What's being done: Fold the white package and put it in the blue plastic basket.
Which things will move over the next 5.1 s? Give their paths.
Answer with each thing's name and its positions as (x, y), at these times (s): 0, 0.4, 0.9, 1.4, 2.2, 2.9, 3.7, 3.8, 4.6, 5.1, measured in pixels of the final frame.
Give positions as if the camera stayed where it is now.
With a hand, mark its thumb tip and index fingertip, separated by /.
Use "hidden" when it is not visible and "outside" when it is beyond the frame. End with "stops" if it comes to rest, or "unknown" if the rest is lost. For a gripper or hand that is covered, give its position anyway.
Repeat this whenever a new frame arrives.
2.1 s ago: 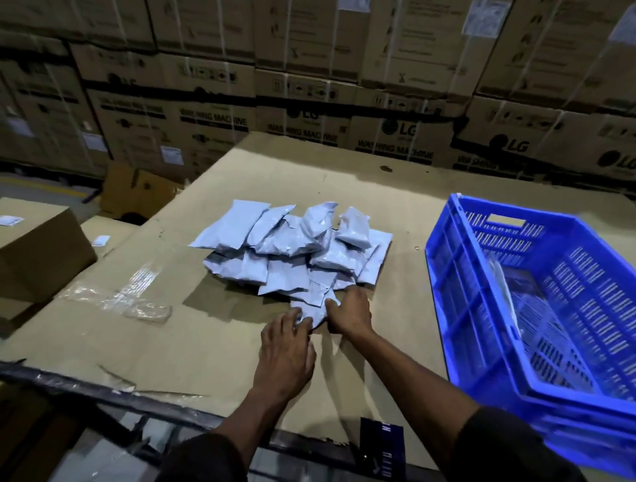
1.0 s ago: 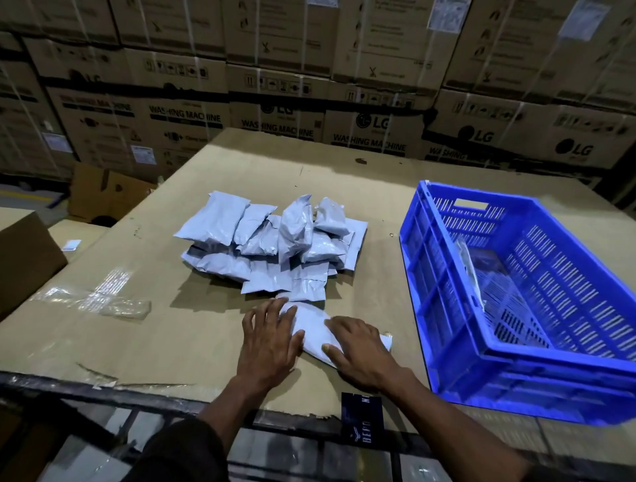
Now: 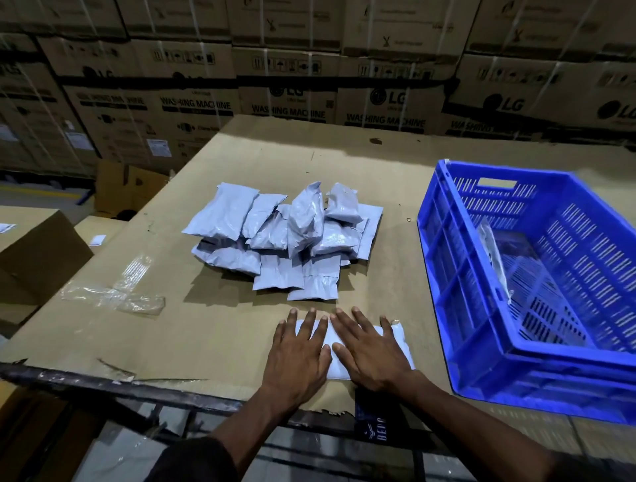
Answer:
white plastic mailer package: (343, 350) (341, 349) (340, 348) (343, 342) (353, 361) (346, 353) (345, 352) (345, 353) (333, 345) (361, 311)
left hand: (324, 347)/(319, 326) (323, 349)/(318, 326) (330, 356)/(322, 331) (310, 355)/(312, 328) (322, 352)/(319, 325) (322, 353)/(317, 326) (324, 358)/(318, 327) (325, 358)/(318, 326) (306, 356)/(314, 333) (312, 356)/(304, 312)
right hand: (338, 343)/(335, 318) (346, 349)/(342, 321) (353, 372)/(344, 334) (364, 382)/(337, 372) (372, 330)/(348, 333) (340, 356)/(333, 329) (345, 366)/(341, 330) (353, 372)/(347, 334) (362, 393)/(343, 390) (393, 344)/(372, 330)

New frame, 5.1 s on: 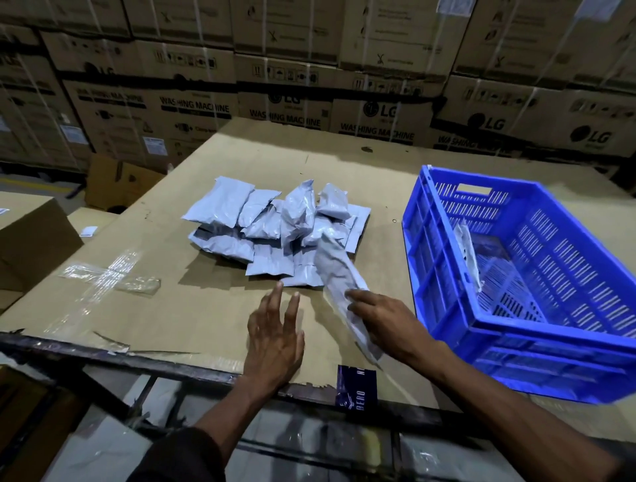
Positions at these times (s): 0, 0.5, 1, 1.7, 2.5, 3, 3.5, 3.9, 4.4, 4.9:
white plastic mailer package: (345, 293) (417, 208) (519, 207) (475, 263) stops
white plastic mailer package: (297, 211) (297, 211) (297, 211) (297, 211) (297, 211) (297, 211) (295, 204) (289, 285) (299, 320) (300, 314)
left hand: (298, 336)/(293, 294) (333, 331)/(334, 307) (362, 321)/(359, 305) (370, 316)/(365, 306) (359, 314)/(358, 301) (253, 308)/(247, 289) (251, 305)/(246, 288) (262, 302)/(248, 268) (280, 314)/(275, 287) (282, 310)/(277, 294)
right hand: (373, 324)/(355, 311) (428, 226)/(420, 219) (530, 233)/(515, 218) (485, 240)/(496, 239) (453, 204)/(454, 201) (312, 240)/(320, 238) (291, 232)/(304, 229) (325, 284)/(328, 282) (310, 295)/(313, 282) (292, 301)/(293, 288)

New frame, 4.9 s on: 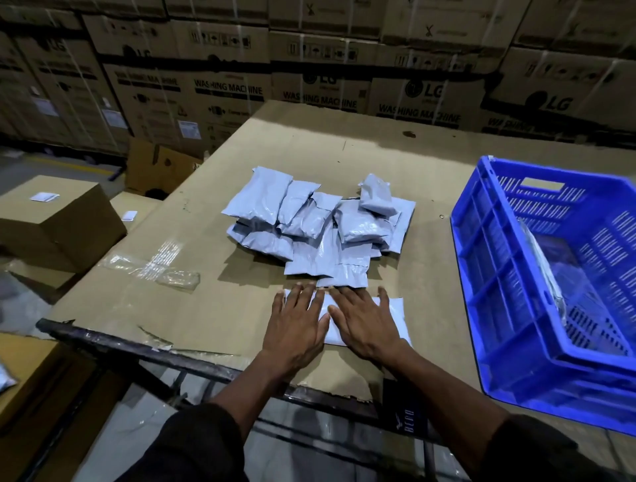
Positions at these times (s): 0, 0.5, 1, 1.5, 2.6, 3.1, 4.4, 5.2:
white plastic mailer package: (340, 318) (339, 319) (342, 321) (342, 320) (343, 321) (343, 320) (359, 345) (349, 344)
left hand: (323, 315)/(316, 295) (322, 316)/(315, 295) (322, 320)/(315, 303) (324, 321)/(318, 299) (328, 331)/(326, 309) (332, 334)/(327, 307) (330, 333)/(330, 303) (333, 338)/(328, 315)
right hand: (334, 306)/(334, 290) (333, 306)/(331, 286) (333, 309)/(331, 288) (340, 316)/(338, 294) (355, 325)/(350, 298) (354, 345)/(353, 308) (387, 326)/(369, 330) (343, 348)/(340, 324)

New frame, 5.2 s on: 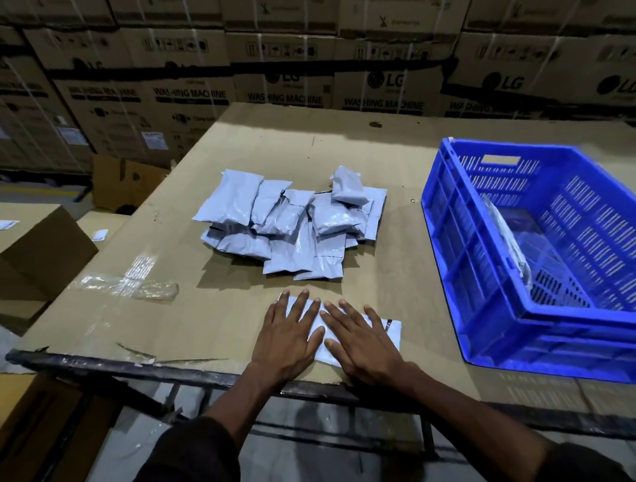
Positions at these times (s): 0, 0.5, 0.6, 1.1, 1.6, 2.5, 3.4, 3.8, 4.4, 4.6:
white plastic mailer package: (336, 334) (337, 334) (338, 335) (332, 327) (328, 328) (433, 226) (540, 233) (529, 255) (528, 249) (528, 249)
left hand: (319, 329)/(313, 308) (320, 334)/(315, 307) (322, 334)/(317, 305) (320, 354)/(311, 312) (290, 349)/(303, 319) (357, 332)/(349, 298) (403, 307)/(394, 291) (408, 303)/(396, 292) (388, 304)/(387, 287) (337, 302)/(335, 281)
right hand: (329, 338)/(325, 315) (337, 341)/(330, 311) (338, 342)/(331, 312) (346, 336)/(339, 317) (348, 373)/(346, 376) (439, 238)/(425, 226) (550, 237)/(524, 222) (512, 224)/(530, 217) (495, 185)/(496, 183) (408, 202)/(407, 201)

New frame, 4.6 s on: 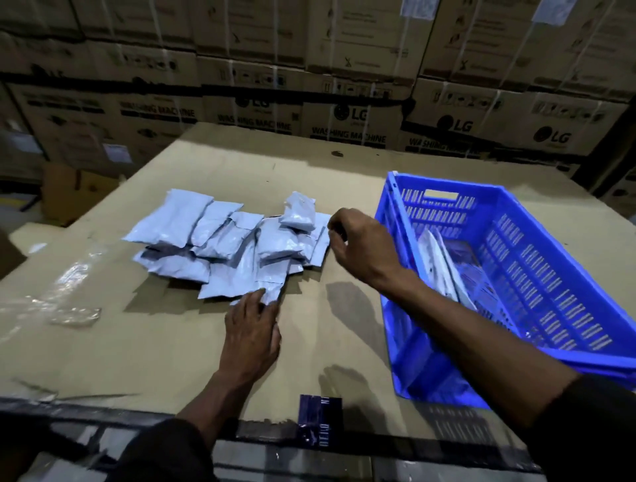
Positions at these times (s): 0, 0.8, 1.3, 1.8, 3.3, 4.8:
small white plastic mailer package: (268, 281) (268, 298) (280, 359) (284, 359) (290, 357) (290, 342)
left hand: (270, 330)/(270, 307) (238, 334)/(226, 300) (241, 343)/(240, 320) (267, 362)/(262, 338) (275, 364)/(273, 332) (249, 365)/(263, 336)
right hand: (335, 231)/(335, 230) (286, 304)/(290, 288) (277, 341)/(282, 329) (283, 354)/(282, 335) (288, 354)/(285, 327) (296, 400)/(277, 392)

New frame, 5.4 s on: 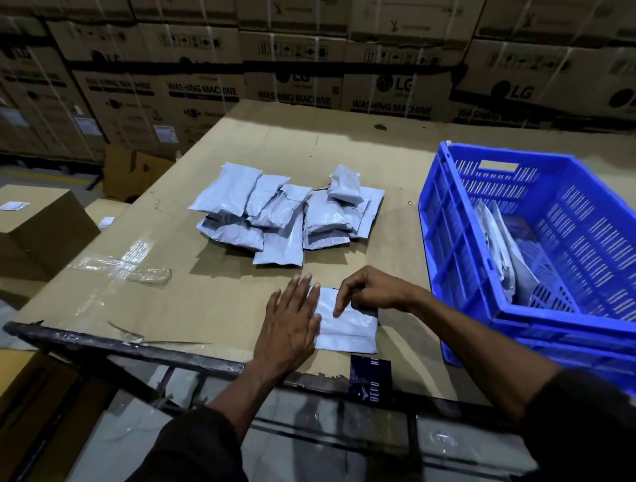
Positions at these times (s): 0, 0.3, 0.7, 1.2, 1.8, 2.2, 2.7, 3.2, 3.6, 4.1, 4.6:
small white plastic mailer package: (340, 321) (333, 316) (331, 317) (331, 316) (333, 316) (330, 315) (332, 308) (350, 275) (408, 204) (534, 172) (523, 242)
left hand: (314, 313)/(314, 286) (317, 318)/(312, 296) (318, 323)/(312, 298) (316, 325)/(310, 296) (318, 323)/(315, 289) (323, 333)/(315, 291) (301, 319)/(317, 296) (314, 306)/(298, 262) (346, 309)/(339, 292) (387, 297)/(377, 287) (394, 291)/(383, 283)
right hand: (358, 299)/(339, 307) (330, 315)/(329, 294) (332, 320)/(329, 295) (334, 317)/(326, 291) (335, 320)/(327, 295) (337, 326)/(332, 302) (340, 346)/(317, 334) (363, 308)/(351, 300) (419, 232)/(404, 210) (540, 202)/(525, 183) (526, 257)/(507, 225)

